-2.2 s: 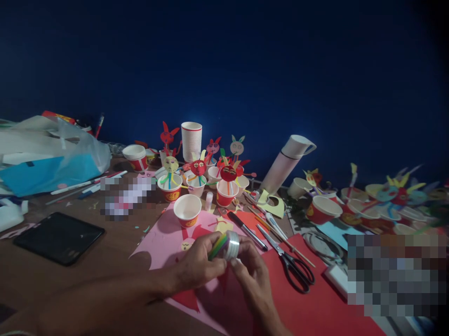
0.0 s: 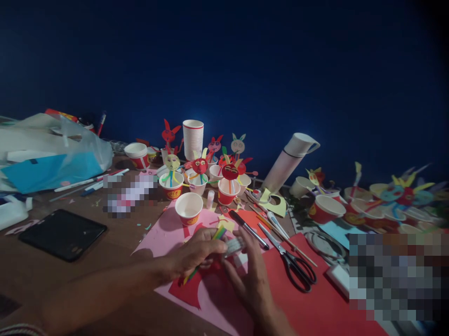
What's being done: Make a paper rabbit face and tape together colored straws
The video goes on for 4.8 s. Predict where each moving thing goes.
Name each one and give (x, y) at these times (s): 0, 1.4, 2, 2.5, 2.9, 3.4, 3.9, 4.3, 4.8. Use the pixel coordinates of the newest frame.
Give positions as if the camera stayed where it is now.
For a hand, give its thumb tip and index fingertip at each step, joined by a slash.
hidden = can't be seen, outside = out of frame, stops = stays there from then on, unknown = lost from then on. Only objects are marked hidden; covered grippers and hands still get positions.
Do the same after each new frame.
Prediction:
bunch of colored straws: hidden (205, 255) (204, 251) (202, 254) (205, 254) (206, 252) (216, 245) stops
roll of clear tape: (234, 246) (236, 249) (232, 247) (231, 252) (233, 251) (233, 254) (233, 259) (235, 257) (235, 254)
right hand: (230, 257)/(239, 230) (236, 252)/(232, 243) (241, 252)/(236, 242) (235, 258)/(229, 244) (234, 255)/(230, 246) (234, 258)/(228, 249) (230, 259)/(225, 255) (232, 258)/(228, 253) (232, 259)/(230, 252)

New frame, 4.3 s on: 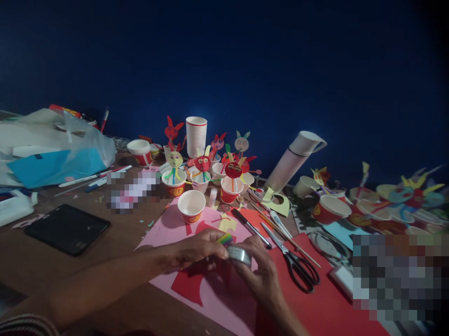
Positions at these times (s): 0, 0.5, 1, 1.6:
roll of clear tape: (239, 256) (238, 253) (234, 263) (235, 265)
left hand: (228, 255)/(228, 250) (227, 258)/(229, 251) (225, 262)/(233, 244) (223, 263)/(230, 251)
right hand: (235, 257)/(231, 252) (235, 257)/(233, 251) (229, 266)/(225, 259) (233, 267)/(226, 262)

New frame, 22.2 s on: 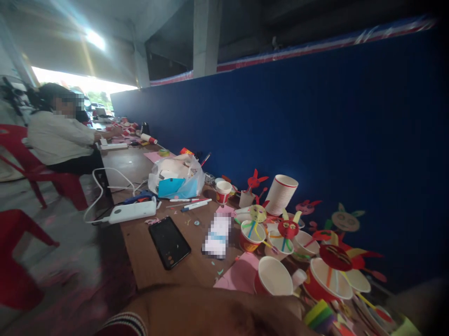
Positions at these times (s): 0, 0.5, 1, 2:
bunch of colored straws: hidden hidden (296, 332) (296, 316)

